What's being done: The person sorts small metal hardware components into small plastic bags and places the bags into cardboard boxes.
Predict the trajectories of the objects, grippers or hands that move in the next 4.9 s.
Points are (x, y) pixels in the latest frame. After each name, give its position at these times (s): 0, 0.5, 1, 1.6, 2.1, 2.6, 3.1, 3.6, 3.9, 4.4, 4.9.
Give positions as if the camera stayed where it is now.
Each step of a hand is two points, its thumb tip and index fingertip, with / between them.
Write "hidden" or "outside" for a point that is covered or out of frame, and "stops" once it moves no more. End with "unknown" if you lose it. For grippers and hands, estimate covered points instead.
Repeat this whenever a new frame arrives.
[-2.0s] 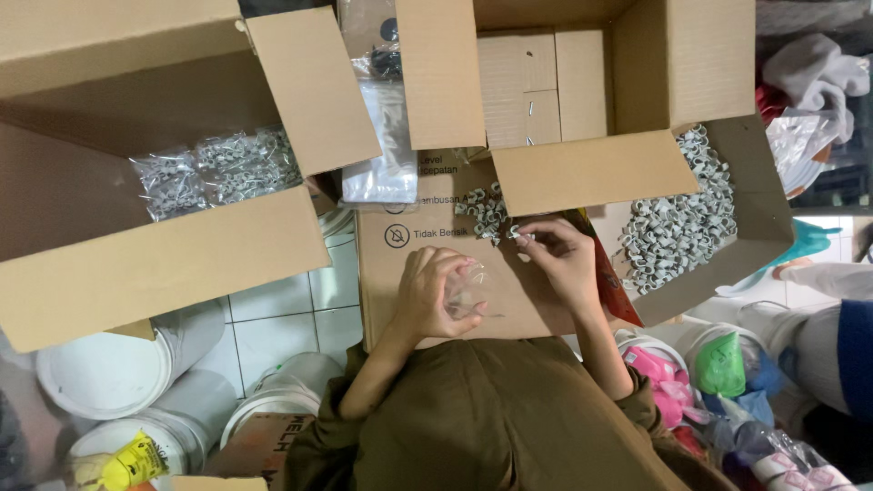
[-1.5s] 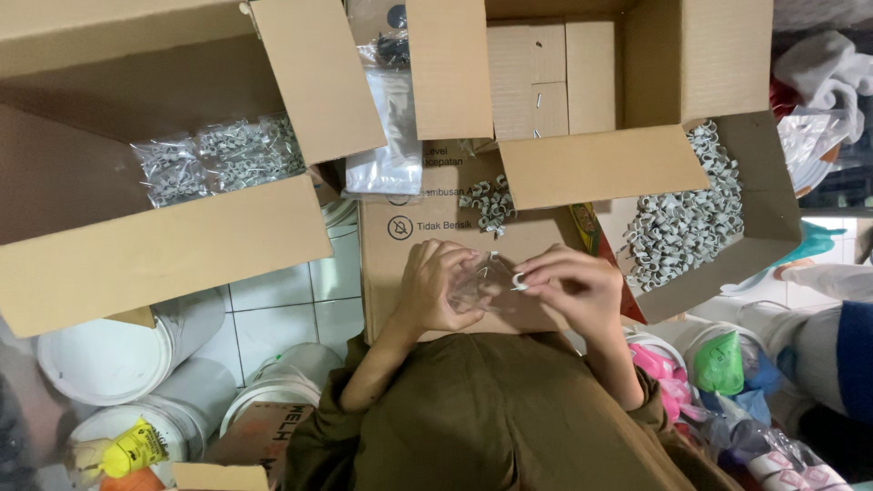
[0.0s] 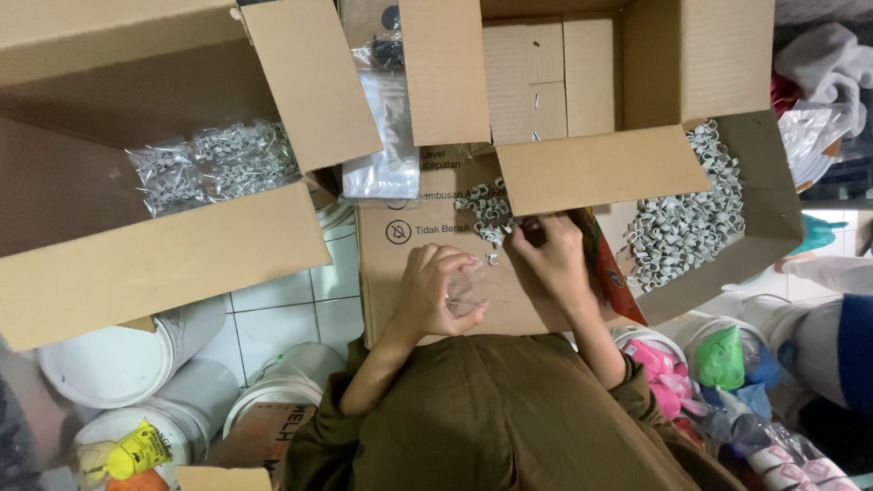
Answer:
small white cable clip: (509, 228) (532, 255) (495, 287) hidden hidden hidden hidden hidden hidden hidden hidden
small white cable clip: (491, 258) (491, 258) (491, 258) (491, 258) (491, 258) (495, 259) (509, 246) (510, 282) hidden hidden hidden
small white cable clip: hidden hidden hidden hidden hidden hidden hidden hidden hidden (493, 235) (512, 246)
right hand: (517, 231)/(525, 219) (534, 259)/(547, 242) (506, 293)/(518, 285) (519, 251)/(516, 225) (503, 255)/(502, 237) (492, 270)/(497, 248) (514, 258)/(511, 243) (516, 288)/(516, 276) (513, 283)/(502, 268) (492, 249)/(500, 224) (511, 250)/(514, 237)

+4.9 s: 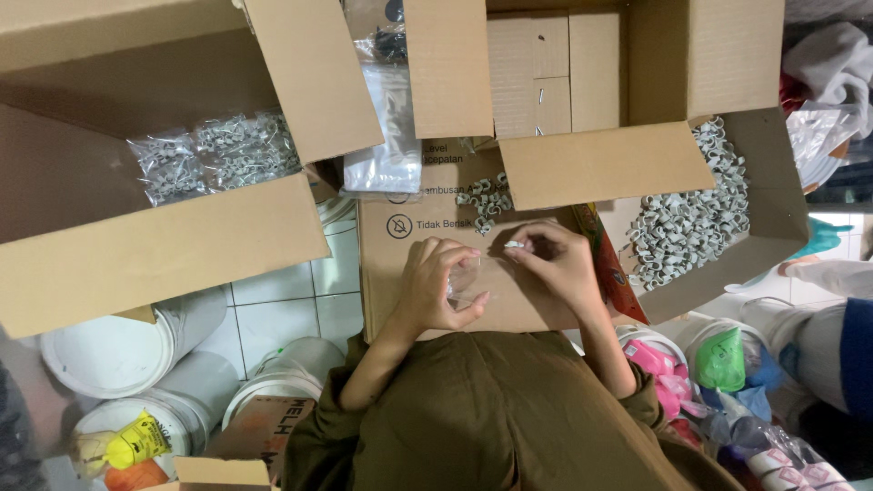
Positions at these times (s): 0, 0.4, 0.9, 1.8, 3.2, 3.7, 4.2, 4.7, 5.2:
small white cable clip: (514, 245) (531, 266) hidden hidden hidden hidden hidden hidden hidden
small white cable clip: hidden hidden (485, 227) (509, 238) (497, 247) (489, 240) (492, 242) (516, 246) (484, 278)
small white cable clip: hidden hidden hidden hidden hidden hidden hidden (528, 245) (511, 233)
right hand: (513, 250)/(517, 237) (529, 273)/(531, 258) (507, 241)/(507, 220) (515, 245)/(510, 228) (506, 253)/(499, 238) (498, 246)/(494, 228) (500, 249)/(495, 228) (518, 252)/(518, 236) (496, 289)/(495, 266)

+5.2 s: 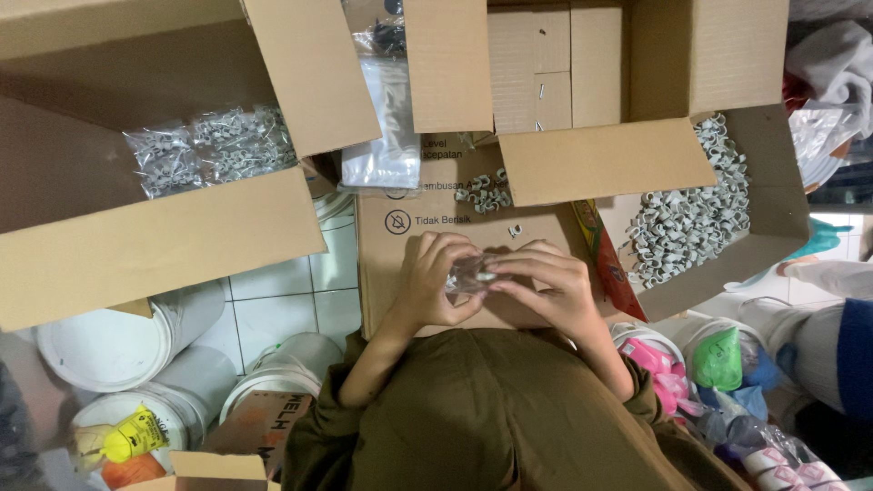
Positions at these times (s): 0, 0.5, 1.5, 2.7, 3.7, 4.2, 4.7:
small white cable clip: hidden hidden hidden hidden (507, 211) (515, 218) (538, 238)
right hand: (498, 288)/(497, 264) (511, 239)/(523, 215) (517, 227)/(520, 209) (521, 226)/(519, 211) (507, 221)/(518, 211) (517, 223)/(514, 212) (552, 237)/(542, 229)

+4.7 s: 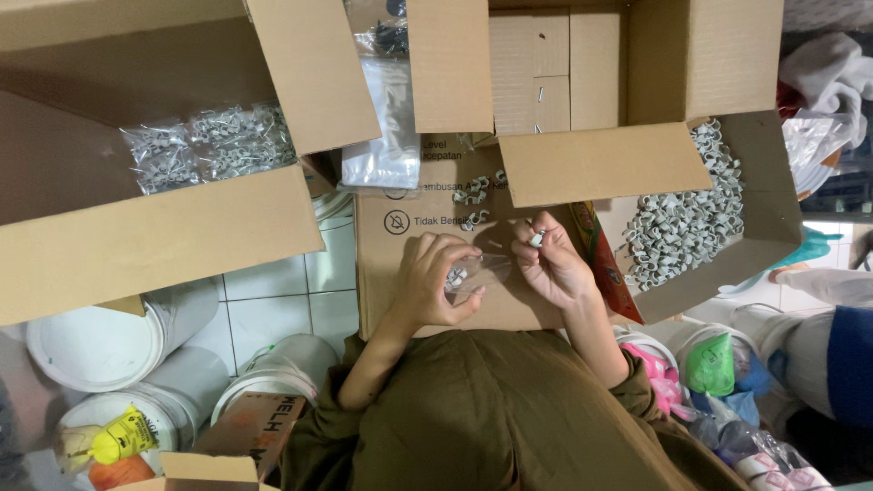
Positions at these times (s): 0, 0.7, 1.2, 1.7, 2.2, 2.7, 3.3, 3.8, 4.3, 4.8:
small clear plastic bag: (468, 274) (465, 275) (463, 277) (461, 278) (471, 274) (451, 257) (478, 241) (487, 238) (493, 239) (485, 266)
small white cable clip: (536, 239) (490, 268) hidden hidden hidden hidden hidden hidden hidden hidden
small white cable clip: (499, 176) (499, 176) (499, 176) (506, 215) (514, 261) hidden hidden hidden hidden hidden
left hand: (480, 288)/(474, 252) (479, 290)/(472, 250) (481, 290)/(471, 250) (479, 289)/(470, 252) (480, 291)/(471, 250) (464, 290)/(431, 227) (483, 256)/(478, 238) (484, 237)/(483, 234) (474, 234)/(481, 223) (463, 279)/(466, 269)
right hand: (550, 238)/(539, 230) (509, 281)/(502, 267) (508, 286)/(497, 271) (503, 199)/(503, 186) (511, 269)/(514, 253) (457, 300)/(463, 230) (499, 224)/(480, 217) (499, 231)/(492, 221) (514, 219)/(505, 215) (515, 275)/(510, 265)

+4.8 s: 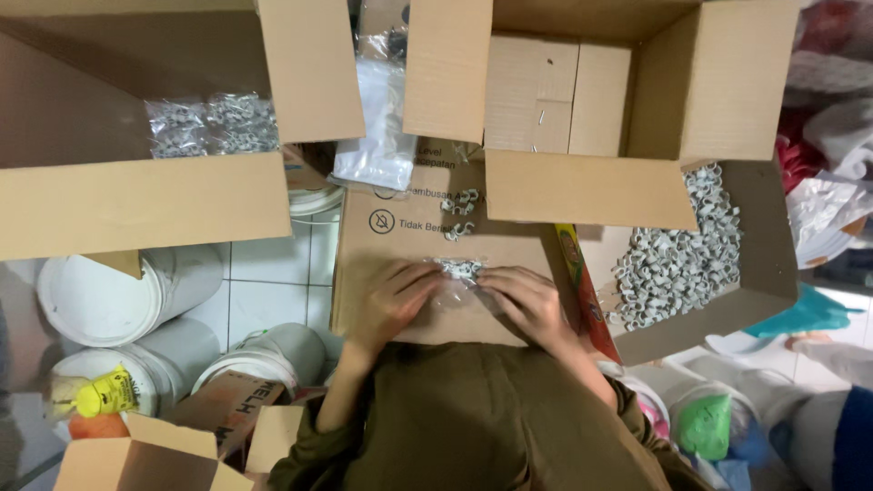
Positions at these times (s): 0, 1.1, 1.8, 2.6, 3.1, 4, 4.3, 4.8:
small clear plastic bag: (460, 276) (443, 258) (441, 256) (450, 254) (449, 245) (470, 268) (465, 258) (367, 262)
left hand: (435, 285)/(439, 275) (421, 277)/(420, 269) (424, 274)/(421, 267) (427, 274)/(425, 268) (446, 286)/(455, 258) (453, 280)/(442, 234) (445, 272)/(439, 228) (342, 284)/(346, 259)
right hand: (489, 290)/(486, 279) (473, 266)/(474, 257) (472, 261)/(473, 249) (472, 266)/(477, 227) (471, 254)/(472, 224) (495, 259)/(491, 250) (474, 276)/(476, 238) (388, 268)/(393, 245)

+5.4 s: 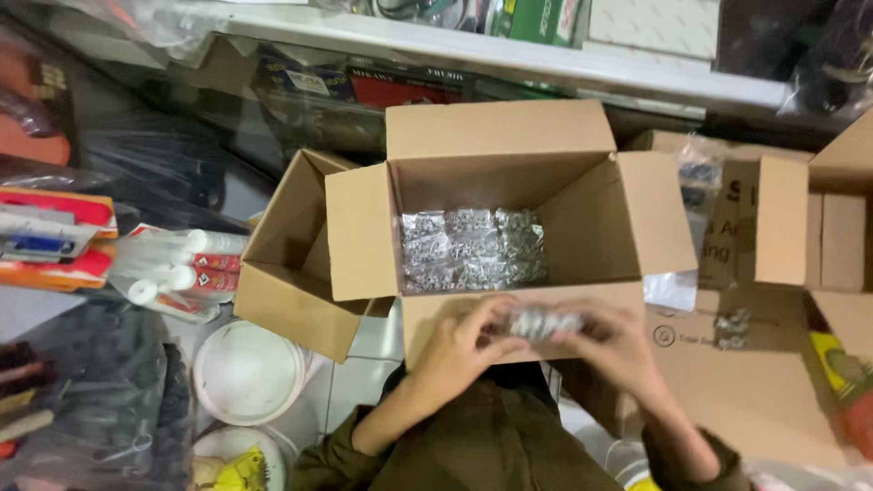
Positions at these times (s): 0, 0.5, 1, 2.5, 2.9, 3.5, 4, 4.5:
small clear plastic bag: (543, 323) (490, 228) (487, 275) hidden hidden hidden hidden hidden
large cardboard box of filled bags: (507, 225) (501, 248) (509, 261) (507, 259) stops
left hand: (529, 341)/(517, 300) (464, 353)/(466, 317) (450, 377)/(484, 343) (454, 375)/(489, 335) stops
right hand: (562, 334)/(560, 312) (507, 231)/(503, 218) (488, 263)/(494, 243) (506, 266)/(498, 260) (503, 252)/(504, 243) (502, 251)/(510, 237) (534, 251)/(527, 232) (531, 257)/(530, 236)

